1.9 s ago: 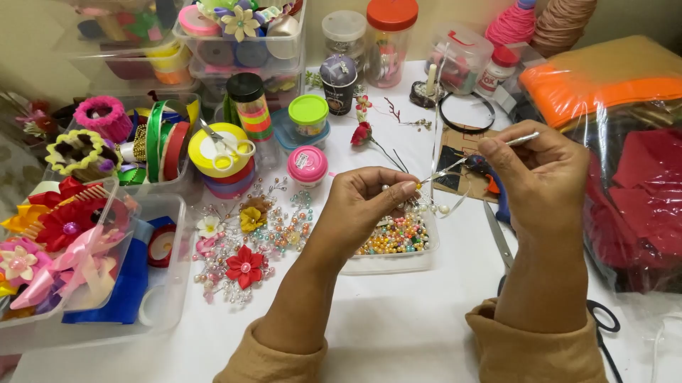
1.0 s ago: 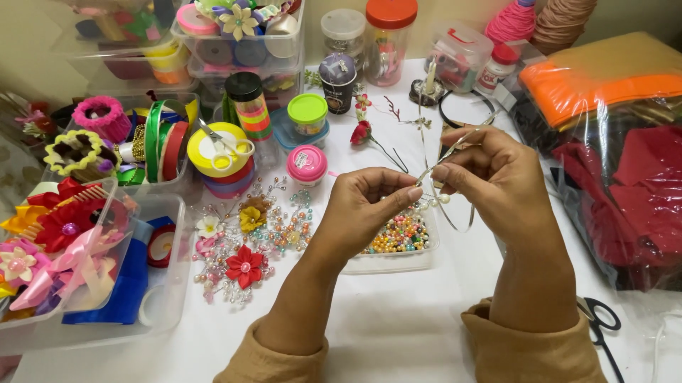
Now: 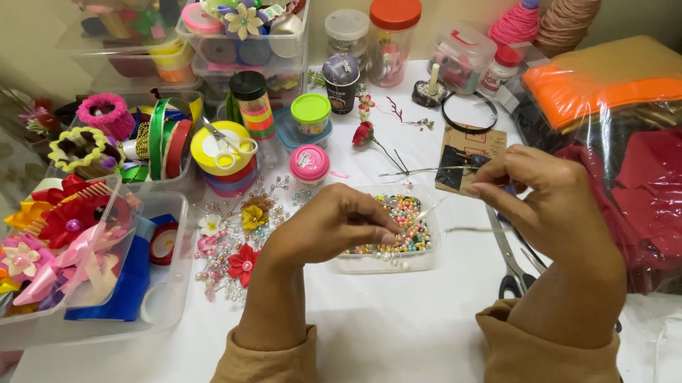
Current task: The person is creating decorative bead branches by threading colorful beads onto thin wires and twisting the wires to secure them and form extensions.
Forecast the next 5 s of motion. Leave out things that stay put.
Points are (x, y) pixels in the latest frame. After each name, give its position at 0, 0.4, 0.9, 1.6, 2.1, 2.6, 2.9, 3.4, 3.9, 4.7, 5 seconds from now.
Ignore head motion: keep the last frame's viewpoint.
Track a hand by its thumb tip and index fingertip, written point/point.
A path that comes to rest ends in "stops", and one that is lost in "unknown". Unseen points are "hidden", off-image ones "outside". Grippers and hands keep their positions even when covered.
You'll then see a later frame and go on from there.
beaded wire branch on a thin silver band: (405, 232) (401, 180) (410, 188) (410, 186) (414, 184) (414, 187) (411, 187) (410, 193) (400, 222) (417, 265) (418, 262)
left hand: (396, 241)/(399, 237) (395, 188)/(396, 179) (402, 188)/(404, 187) (398, 201)/(392, 190) (405, 187)/(407, 186) (410, 187)/(411, 187) (409, 188)/(407, 192) (409, 195)/(407, 202) (394, 220)/(391, 226) (415, 261)/(415, 270) (419, 268)/(414, 277)
right hand: (469, 190)/(474, 189) (427, 169)/(440, 166) (414, 191)/(419, 180) (444, 181)/(429, 175) (445, 175)/(427, 176) (422, 180)/(421, 175) (417, 184)/(419, 177) (432, 189)/(417, 191) (461, 205)/(445, 201) (442, 268)/(426, 258) (442, 274)/(425, 263)

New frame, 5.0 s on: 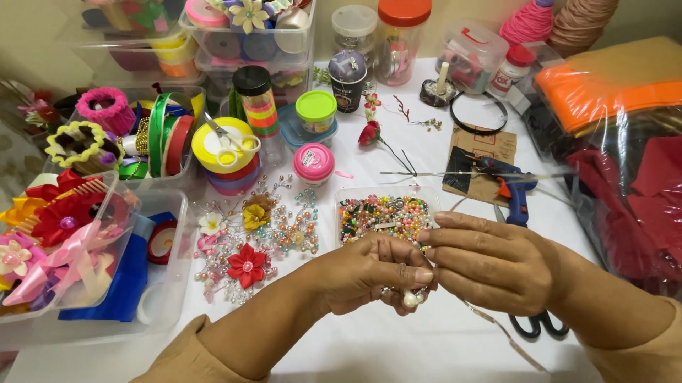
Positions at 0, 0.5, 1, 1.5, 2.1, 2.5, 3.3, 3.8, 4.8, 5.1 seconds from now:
beaded wire branch on a thin silver band: (428, 271) (426, 254) (420, 235) (417, 232) (396, 221) (415, 235) (424, 254) (416, 229) (394, 207) (395, 214)
left hand: (430, 278)/(423, 287) (425, 254)/(425, 252) (412, 239)/(416, 235) (417, 237)/(417, 232) (393, 215)/(390, 228) (407, 238)/(414, 247) (424, 254)/(419, 263) (415, 238)/(411, 235) (401, 210)/(400, 206) (406, 226)/(406, 219)
right hand: (454, 286)/(436, 273) (432, 242)/(425, 244) (421, 238)/(421, 249) (422, 238)/(424, 250) (427, 263)/(417, 250) (428, 226)/(419, 241) (437, 253)/(434, 245) (420, 226)/(419, 234) (410, 200)/(401, 201) (411, 210)/(404, 210)

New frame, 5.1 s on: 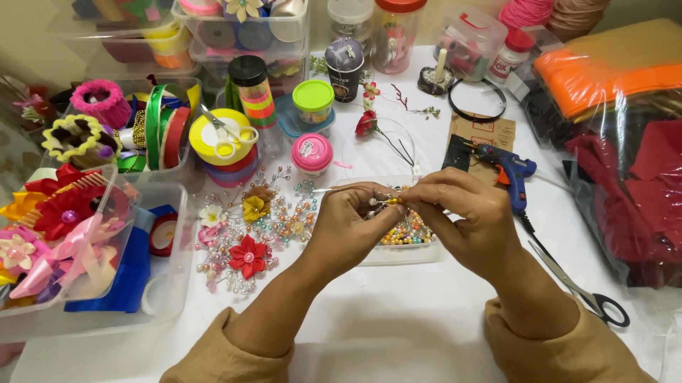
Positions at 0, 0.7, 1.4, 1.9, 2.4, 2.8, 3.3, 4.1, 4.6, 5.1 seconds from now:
beaded wire branch on a thin silver band: (394, 200) (404, 196) (406, 190) (404, 193) (408, 203) (410, 200) (425, 198) (405, 195) stops
left hand: (405, 211)/(405, 205) (397, 187)/(405, 192) (384, 179)/(397, 181) (397, 192)/(397, 188) (399, 202)/(398, 197) (409, 212)/(403, 198) (372, 213)/(386, 172) (400, 199)/(400, 191) stops
right hand: (410, 196)/(403, 195) (415, 191)/(410, 189) (424, 182)/(418, 181) (418, 186)/(415, 184) (422, 200)/(415, 199) (414, 199)/(411, 199) (434, 185)/(425, 189) (436, 197)/(425, 171) (415, 199)/(408, 198) (410, 199)/(402, 199)

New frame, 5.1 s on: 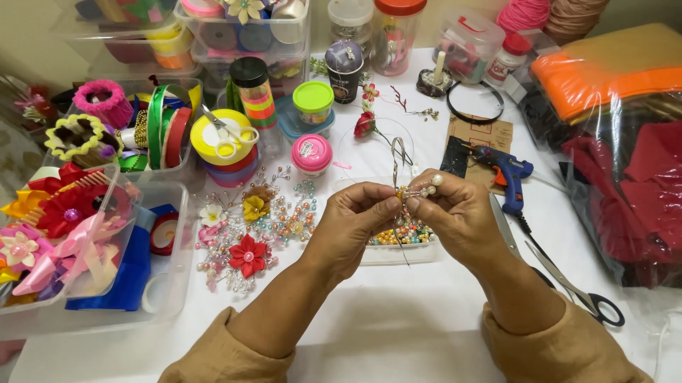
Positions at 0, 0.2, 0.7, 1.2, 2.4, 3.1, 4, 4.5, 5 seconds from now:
beaded wire branch on a thin silver band: (403, 195) (403, 195) (404, 195) (404, 194) (388, 194) (398, 199) (400, 198) (397, 202) (414, 220)
left hand: (400, 201)/(397, 196) (399, 202)/(397, 197) (401, 202)/(401, 198) (399, 200)/(398, 195) (381, 189)/(384, 183) (389, 197)/(394, 187) (391, 203)/(400, 192) (393, 195)/(395, 197) (409, 234)/(413, 217)
right hand: (408, 199)/(400, 199) (408, 201)/(401, 199) (409, 202)/(403, 201) (412, 206)/(408, 203) (390, 209)/(391, 205) (406, 199)/(406, 200) (403, 200)/(403, 205) (419, 194)/(426, 162) (446, 173)/(439, 171)

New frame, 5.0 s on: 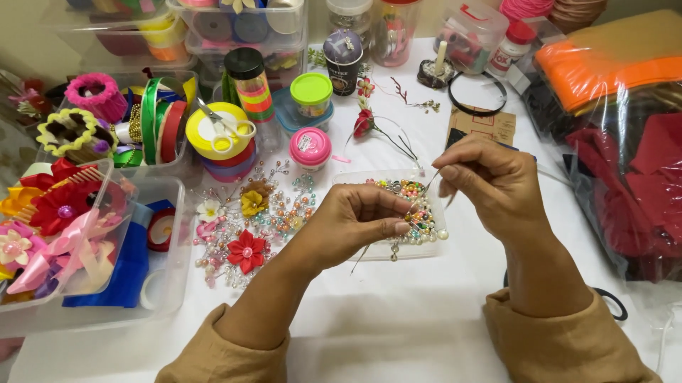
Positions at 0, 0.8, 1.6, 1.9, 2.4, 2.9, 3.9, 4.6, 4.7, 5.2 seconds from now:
beaded wire branch on a thin silver band: (413, 216) (399, 187) (403, 187) (405, 193) (407, 190) (415, 192) (400, 187) (399, 183) (399, 184) (405, 197)
left hand: (408, 230)/(412, 212) (400, 199)/(396, 173) (386, 192)/(397, 184) (369, 193)/(374, 192) (356, 180)/(361, 170) (332, 192)/(347, 190) (384, 180)/(388, 175) (391, 186)/(375, 152) (392, 188)/(375, 151) (402, 199)/(378, 155)
right hand: (446, 168)/(439, 165) (500, 140)/(504, 135) (406, 191)/(401, 189) (409, 203)/(404, 201) (410, 201)/(406, 198) (417, 197)/(413, 193) (403, 191)/(402, 183) (413, 176)/(412, 169) (414, 177)/(411, 170) (442, 166)/(443, 151)

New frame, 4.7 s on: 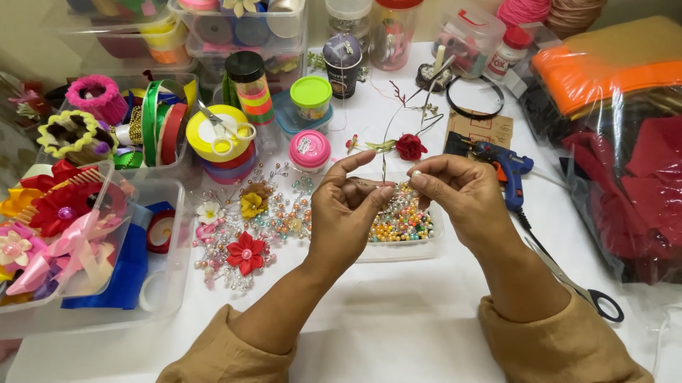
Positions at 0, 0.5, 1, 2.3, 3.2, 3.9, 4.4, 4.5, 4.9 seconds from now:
beaded wire branch on a thin silver band: (400, 185) (406, 199) (413, 219) (414, 206) (415, 199) (416, 202) (412, 198) (413, 201) (415, 208)
left hand: (392, 190)/(375, 152) (402, 200)/(379, 157) (425, 230)/(415, 206) (407, 214)/(391, 163) (411, 198)/(416, 195) (401, 209)/(415, 210) (404, 206)/(411, 199) (406, 208)/(412, 201) (406, 209)/(411, 206)
right hand: (414, 178)/(411, 172) (442, 168)/(443, 153) (410, 191)/(404, 193) (428, 197)/(420, 195) (423, 195)/(419, 195) (422, 195)/(416, 197) (421, 191)/(415, 191) (422, 195)/(416, 194) (421, 198)/(418, 199)

